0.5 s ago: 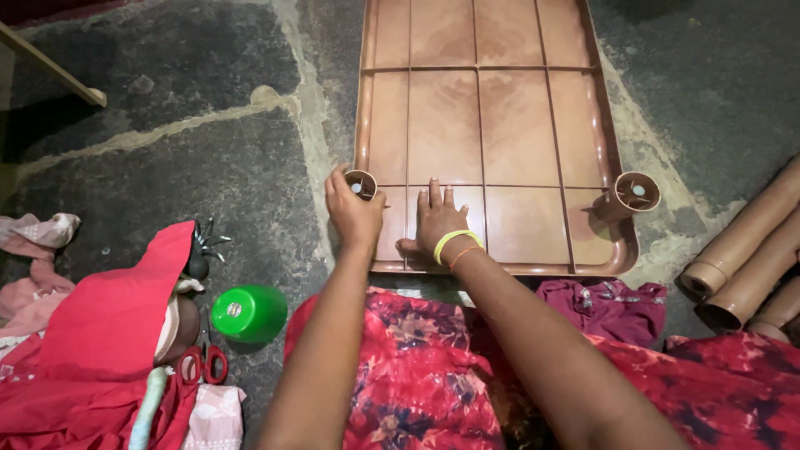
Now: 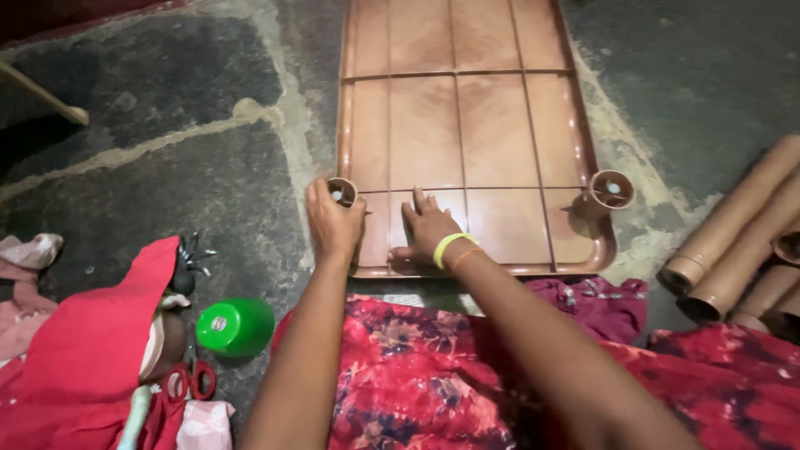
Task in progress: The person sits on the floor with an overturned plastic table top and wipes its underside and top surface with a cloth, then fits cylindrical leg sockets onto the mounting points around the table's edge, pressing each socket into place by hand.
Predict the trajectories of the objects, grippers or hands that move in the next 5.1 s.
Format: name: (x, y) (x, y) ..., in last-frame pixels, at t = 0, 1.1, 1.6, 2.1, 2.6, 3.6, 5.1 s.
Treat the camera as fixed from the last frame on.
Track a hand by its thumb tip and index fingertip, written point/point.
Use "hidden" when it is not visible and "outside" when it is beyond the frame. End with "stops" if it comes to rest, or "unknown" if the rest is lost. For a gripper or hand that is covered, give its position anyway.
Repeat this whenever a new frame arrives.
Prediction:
brown plastic table top: (459, 106) (459, 106) (459, 106) (459, 106) (459, 106) (459, 106) (439, 89)
short brown leg socket: (609, 193) (610, 193) (612, 195) (606, 191) (614, 193) (629, 181) (568, 188)
left hand: (360, 199)/(326, 172) (531, 273)/(529, 214) (533, 273)/(530, 216) (532, 271)/(530, 213) (533, 273)/(530, 214) (532, 262)/(530, 212) (557, 222)/(533, 185)
right hand: (394, 257)/(409, 201) (577, 204)/(626, 176) (587, 215)/(611, 166) (577, 201)/(607, 171) (586, 216)/(618, 176) (579, 194)/(617, 165) (539, 123)/(536, 133)

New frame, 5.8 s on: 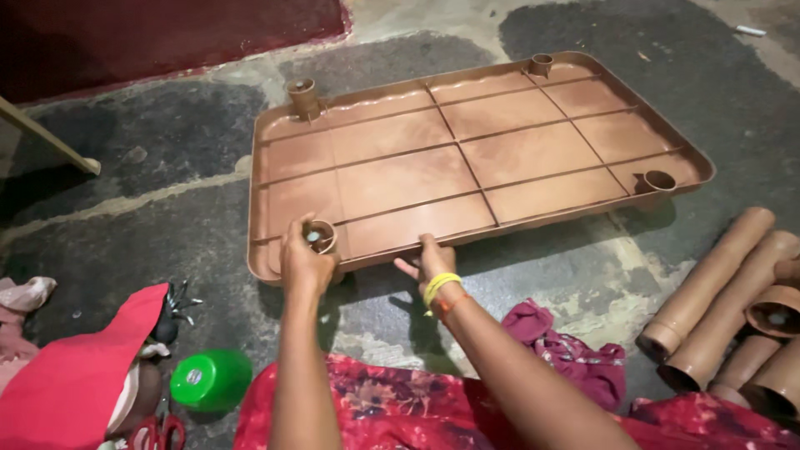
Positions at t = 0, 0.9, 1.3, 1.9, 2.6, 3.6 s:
brown plastic table top: (460, 153) (450, 167) (456, 170) (455, 193) stops
short brown leg socket: (318, 238) (317, 276) stops
short brown leg socket: (776, 312) (788, 309) (778, 310) (634, 273) (613, 263) (625, 275)
left hand: (333, 252)/(313, 216) (515, 292)/(521, 240) (533, 276)/(533, 247) (549, 309)/(535, 288) (565, 314)/(548, 270) (652, 306)/(652, 254)
right hand: (422, 235)/(416, 239) (708, 272)/(726, 266) (758, 305)/outside (639, 284)/(644, 257) (616, 275)/(631, 246) (637, 301)/(636, 289)

